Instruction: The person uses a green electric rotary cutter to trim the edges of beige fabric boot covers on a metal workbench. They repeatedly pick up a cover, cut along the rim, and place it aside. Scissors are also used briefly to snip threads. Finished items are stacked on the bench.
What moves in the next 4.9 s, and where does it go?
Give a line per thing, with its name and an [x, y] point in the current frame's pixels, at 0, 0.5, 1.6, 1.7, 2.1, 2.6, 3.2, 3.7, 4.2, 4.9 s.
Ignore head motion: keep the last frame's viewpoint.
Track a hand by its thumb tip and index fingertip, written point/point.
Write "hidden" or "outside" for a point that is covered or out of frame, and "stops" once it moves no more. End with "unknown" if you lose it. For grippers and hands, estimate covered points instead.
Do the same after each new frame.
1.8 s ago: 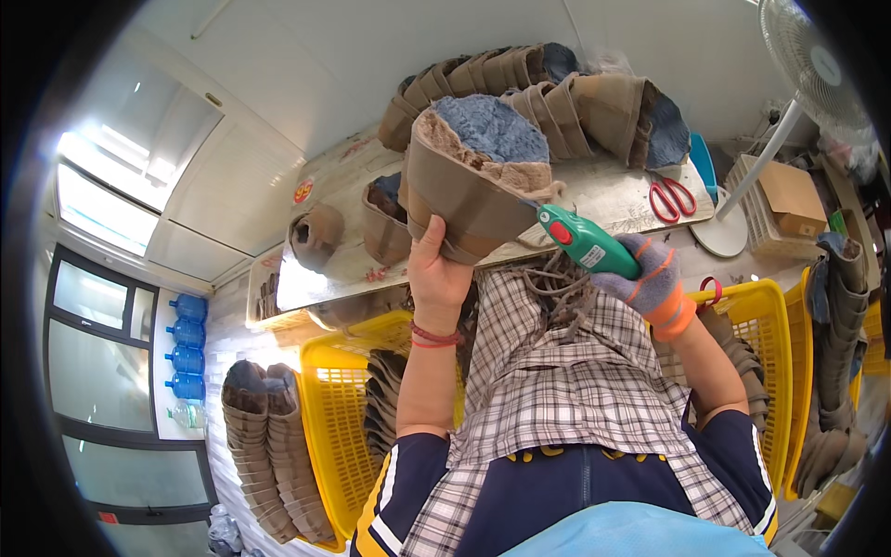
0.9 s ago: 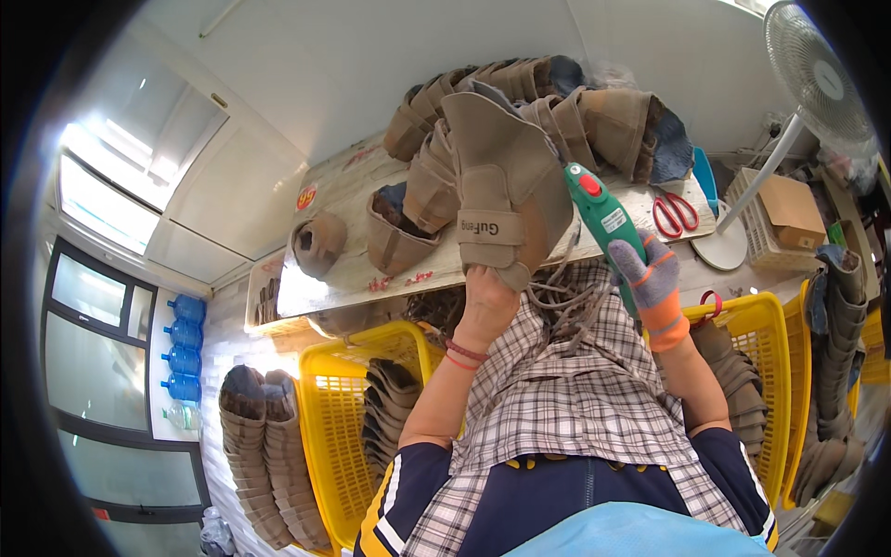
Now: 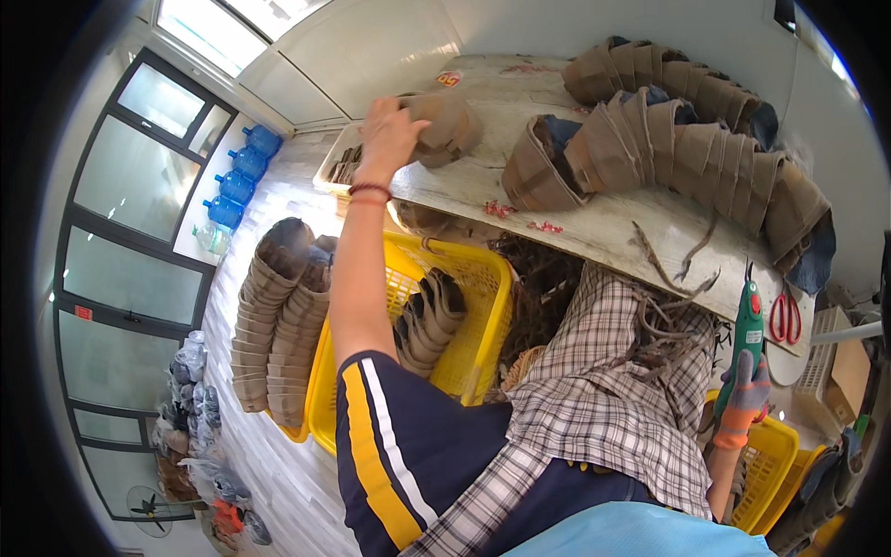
green electric cutter: [748, 334] [753, 334] [755, 338] [748, 336] [726, 323] [733, 338] [726, 343] [726, 340] [722, 318] [729, 297]
beige fur-lined boot cover: [542, 170] [542, 170] [543, 170] [551, 174] [469, 175] [604, 222] [631, 232] [645, 218] [645, 192] [645, 176]
left hand: [426, 124]/[407, 121] [454, 115]/[439, 80] [508, 171]/[515, 175] [521, 171]/[526, 171] [413, 174]/[428, 163] [534, 199]/[560, 194] [569, 203]/[594, 200] [571, 211]/[599, 188] [607, 251]/[610, 204] [641, 279]/[656, 258]
right hand: [749, 351]/[741, 357] [753, 353]/[747, 356] [755, 357]/[750, 354] [746, 357]/[743, 354] [717, 353]/[731, 337] [718, 366]/[755, 349] [708, 371]/[745, 349] [705, 373]/[746, 347] [703, 360]/[736, 329] [713, 337]/[735, 313]

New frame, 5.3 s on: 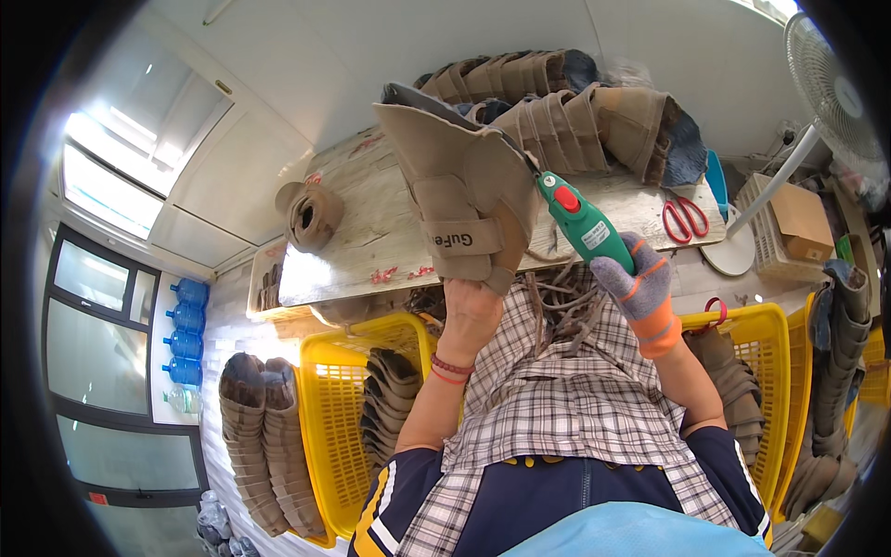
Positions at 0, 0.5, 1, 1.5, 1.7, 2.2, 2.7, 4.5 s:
green electric cutter: [586, 226] [634, 223] [662, 256] [664, 254] [651, 254] [620, 256] [598, 246] [557, 227]
beige fur-lined boot cover: [468, 191] [404, 210] [298, 208] [308, 208] [306, 203] [299, 205] [296, 222] [303, 259]
short stack of beige boot covers: [312, 213] [312, 213] [312, 213] [312, 213] [312, 213] [295, 204] [287, 218] [313, 227]
left hand: [491, 281]/[515, 249] [429, 280]/[424, 264] [302, 215]/[293, 216] [310, 206]/[293, 202] [315, 215]/[296, 209] [321, 221]/[297, 213] [338, 248]/[312, 241] [316, 274]/[305, 272]
right hand: [590, 262]/[598, 248] [640, 249]/[642, 245] [669, 274]/[669, 271] [670, 276]/[672, 279] [658, 274]/[662, 275] [626, 278]/[641, 269] [602, 266]/[628, 255] [356, 201]/[357, 202]

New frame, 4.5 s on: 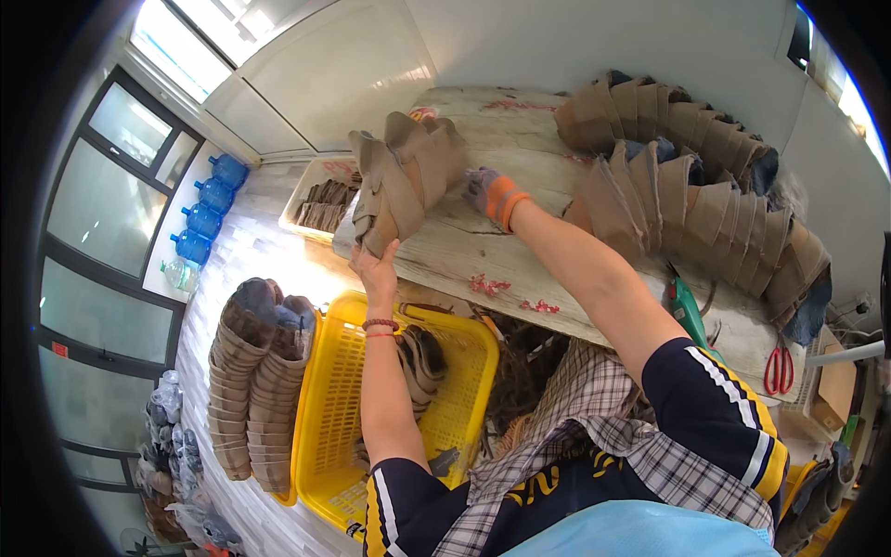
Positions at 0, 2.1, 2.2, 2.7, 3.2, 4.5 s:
short stack of beige boot covers: [406, 177] [817, 190] [808, 196] [788, 177] [768, 175] [742, 113]
long stack of beige boot covers: [668, 120] [661, 115] [661, 116] [663, 118] [690, 137] [624, 89]
left hand: [397, 241]/[382, 231] [753, 156]/[749, 155] [729, 159]/[729, 160] [724, 134]/[730, 134] [604, 67]/[598, 73] [449, 100]/[464, 93]
right hand: [469, 169]/[466, 170] [814, 178]/[825, 188] [805, 181]/[818, 192] [775, 160]/[791, 163] [764, 152]/[770, 161] [722, 89]/[710, 85]

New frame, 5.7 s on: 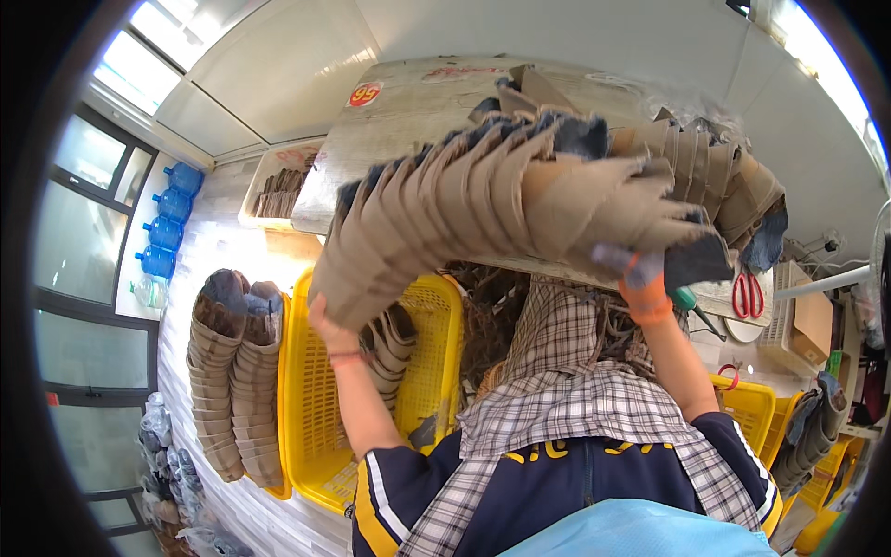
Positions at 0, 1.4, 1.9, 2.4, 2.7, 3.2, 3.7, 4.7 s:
short stack of beige boot covers: [622, 212] [611, 221] [583, 209] [573, 211] [580, 204] [577, 202] [583, 198] [585, 205]
long stack of beige boot covers: [494, 195] [499, 185] [473, 179] [461, 167] [474, 164] [478, 171] [489, 170] [481, 165]
left hand: [317, 293]/[328, 270] [516, 155]/[502, 150] [510, 161]/[508, 150] [325, 180]/[309, 153] [333, 177]/[373, 141] [401, 154]/[378, 130] [439, 161]/[462, 137] [375, 175]/[352, 157]
right hand: [597, 255]/[618, 207] [538, 247]/[559, 217] [524, 234]/[541, 212] [525, 235]/[540, 211] [523, 234]/[538, 214] [512, 233]/[529, 211] [512, 230]/[532, 210] [522, 228]/[543, 210]

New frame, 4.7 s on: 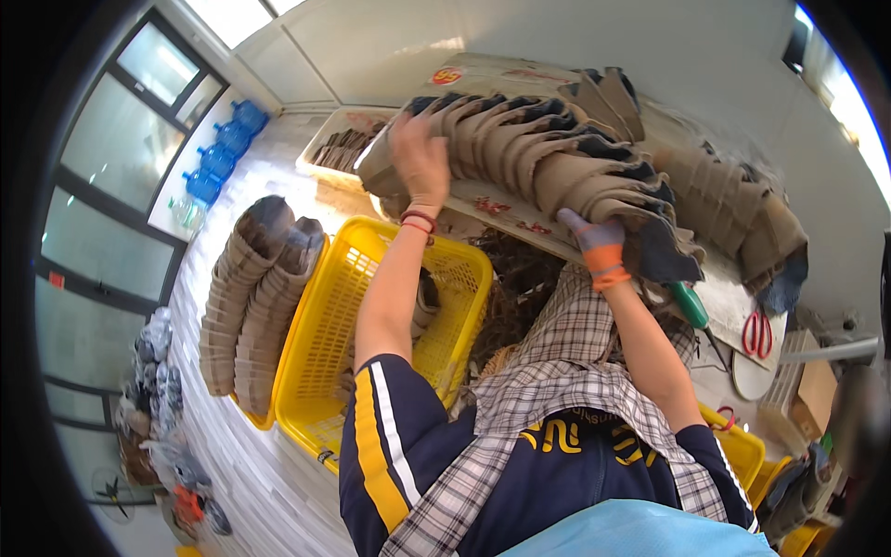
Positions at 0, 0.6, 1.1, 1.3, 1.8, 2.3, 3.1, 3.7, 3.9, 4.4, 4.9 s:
green electric cutter: [688, 304] [688, 304] [688, 304] [688, 304] [688, 304] [688, 304] [688, 304] [688, 304] [666, 255] [667, 260] [693, 300]
short stack of beige boot covers: [620, 206] [611, 204] [616, 180] [615, 176] [457, 226] [415, 287] [455, 314] hidden hidden hidden hidden
long stack of beige boot covers: [536, 150] [491, 139] [478, 139] [453, 164] [353, 321] [380, 358] [425, 357] [448, 338] [452, 320] stops
beige fur-lined boot cover: hidden hidden hidden hidden hidden hidden hidden [582, 143] [582, 143] [582, 138] [548, 144]
left hand: [442, 140]/[428, 119] [366, 155]/[377, 152] [381, 152]/[393, 145] [357, 179]/[372, 171] [291, 431]/[300, 413] [343, 483]/[352, 468] [403, 417]/[394, 407] [457, 310]/[456, 302] [437, 273]/[442, 281] [583, 149]/[580, 155] [536, 150]/[531, 133]
right hand: [560, 213]/[581, 205] [565, 209]/[591, 188] [581, 182]/[597, 159] [586, 179]/[598, 151] [439, 277]/[422, 247] [409, 330]/[395, 311] [483, 317]/[481, 305] [671, 308]/[684, 286] [669, 302]/[684, 281] [660, 286]/[681, 268] [682, 319]/[693, 317]

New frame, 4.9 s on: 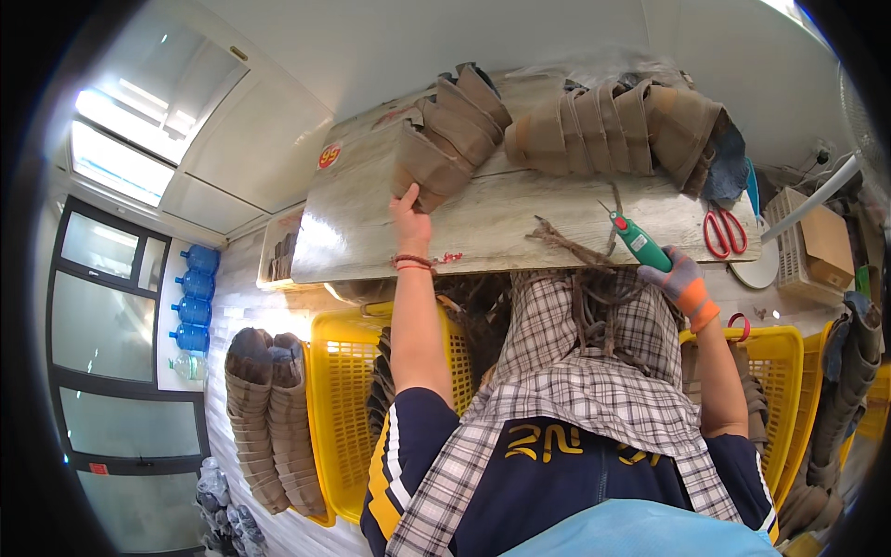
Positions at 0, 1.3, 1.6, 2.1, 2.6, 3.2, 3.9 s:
green electric cutter: [642, 245] [655, 298] [641, 291] [618, 271] [629, 244] [671, 243] [637, 265]
beige fur-lined boot cover: [430, 168] [536, 235] [539, 219] [512, 197] [522, 191] [371, 212] [363, 230]
beige fur-lined boot cover: [454, 134] [454, 134] [454, 134] [454, 134] [454, 134] [454, 134] [423, 157]
left hand: [414, 185]/[405, 171] [474, 239]/[491, 227] [479, 243]/[494, 218] [512, 267]/[504, 233] [536, 275]/[550, 259] [380, 261]/[379, 253] [421, 166]/[419, 173]
right hand: [641, 270]/[656, 259] [647, 322]/[671, 290] [630, 321]/[653, 289] [606, 306]/[629, 273] [619, 275]/[632, 259] [669, 255]/[669, 264] [638, 288]/[647, 283]

